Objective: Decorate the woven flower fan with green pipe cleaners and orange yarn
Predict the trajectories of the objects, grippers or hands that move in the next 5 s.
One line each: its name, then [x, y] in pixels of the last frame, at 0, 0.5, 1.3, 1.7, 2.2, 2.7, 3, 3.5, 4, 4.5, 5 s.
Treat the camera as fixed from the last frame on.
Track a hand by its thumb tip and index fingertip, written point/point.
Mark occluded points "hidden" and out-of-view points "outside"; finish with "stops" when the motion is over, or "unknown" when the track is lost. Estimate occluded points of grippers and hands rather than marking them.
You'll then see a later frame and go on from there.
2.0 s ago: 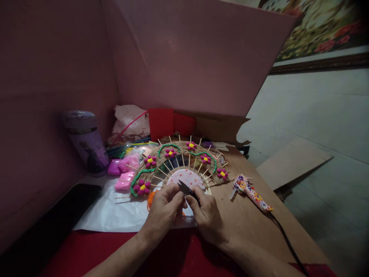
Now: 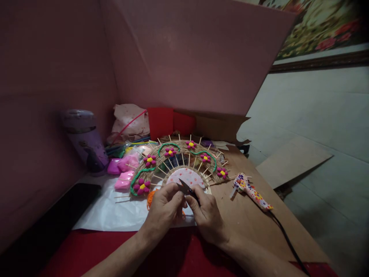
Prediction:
dark blue thread snips: [188, 190] [191, 186] [188, 191] [188, 191] [188, 190] [188, 190] [187, 190] [194, 182] [190, 186] [185, 202] [184, 203]
left hand: [185, 191]/[186, 198] [187, 189]/[186, 196] [184, 192]/[187, 195] [184, 192]/[188, 194] [184, 192]/[187, 195] [185, 192]/[186, 197] [186, 191]/[186, 197] [189, 188]/[185, 197] [179, 183]/[178, 188] [176, 181]/[177, 185] [184, 187]/[184, 191]
right hand: [187, 196]/[186, 199] [190, 192]/[189, 198] [187, 197]/[185, 199] [187, 196]/[186, 199] [187, 196]/[186, 200] [187, 196]/[187, 201] [188, 195]/[188, 202] [194, 187]/[190, 191] [187, 190]/[186, 187] [186, 196]/[183, 196] [182, 199]/[182, 206]

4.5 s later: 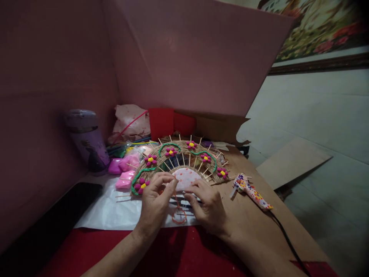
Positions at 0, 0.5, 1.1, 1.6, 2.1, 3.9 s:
orange yarn strand: [178, 211] [181, 216] [182, 214] [186, 207] [186, 207] hidden
left hand: [177, 180]/[178, 184] [185, 186]/[185, 190] [183, 184]/[181, 189] [178, 180]/[177, 181] [173, 177]/[176, 186] [202, 125]/[200, 124]
right hand: [187, 196]/[183, 195] [183, 198]/[183, 205] [185, 197]/[184, 205] [188, 193]/[186, 201] [189, 192]/[187, 200] unknown

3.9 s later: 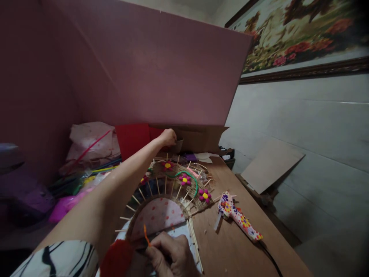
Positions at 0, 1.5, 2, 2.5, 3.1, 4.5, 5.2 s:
small brown bowl of beads: [176, 145] outside outside outside outside hidden outside
left hand: [179, 141]/[178, 139] outside outside outside outside unknown

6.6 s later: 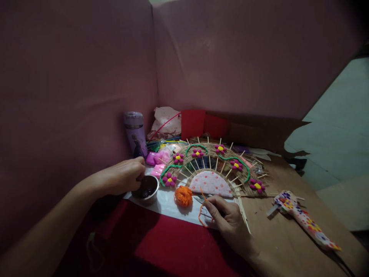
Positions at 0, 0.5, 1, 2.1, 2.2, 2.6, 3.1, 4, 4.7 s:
orange yarn strand: [201, 210] [202, 211] [217, 208] [210, 210] [211, 210] [214, 211] stops
left hand: [139, 181]/[138, 183] [201, 184]/[203, 187] [211, 183]/[211, 178] unknown
right hand: [206, 204]/[205, 212] [213, 195]/[208, 199] [220, 188]/[216, 193] [219, 189]/[214, 194] [219, 189]/[215, 195] [223, 190]/[219, 193] [216, 196]/[212, 202] [215, 194]/[211, 196] [214, 194]/[213, 197]

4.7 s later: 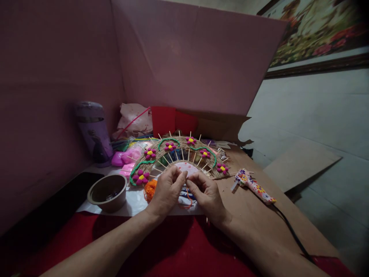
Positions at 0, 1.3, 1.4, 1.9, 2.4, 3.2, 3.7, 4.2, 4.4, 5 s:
left hand: [188, 171]/[182, 181] [188, 172]/[182, 183] [187, 172]/[183, 183] [182, 164]/[180, 179] [182, 166]/[180, 171] [186, 173]/[189, 176] [189, 175]/[189, 180] stops
right hand: [187, 181]/[187, 185] [189, 182]/[188, 185] [189, 182]/[187, 185] [190, 182]/[190, 185] [196, 180]/[196, 185] [194, 185]/[198, 194] stops

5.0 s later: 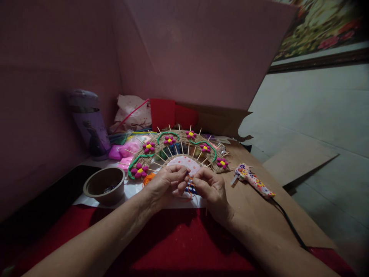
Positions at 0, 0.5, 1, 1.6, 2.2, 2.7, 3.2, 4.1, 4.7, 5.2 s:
left hand: [189, 168]/[189, 174] [189, 169]/[189, 174] [189, 168]/[188, 173] [190, 172]/[191, 170] outside unknown
right hand: [193, 179]/[198, 187] [194, 179]/[198, 187] [194, 179]/[198, 187] [195, 175]/[196, 181] [197, 170]/[199, 176] [196, 171]/[198, 178] [196, 172]/[197, 178] [194, 174]/[194, 179] [189, 176]/[189, 180] [190, 176]/[190, 180]

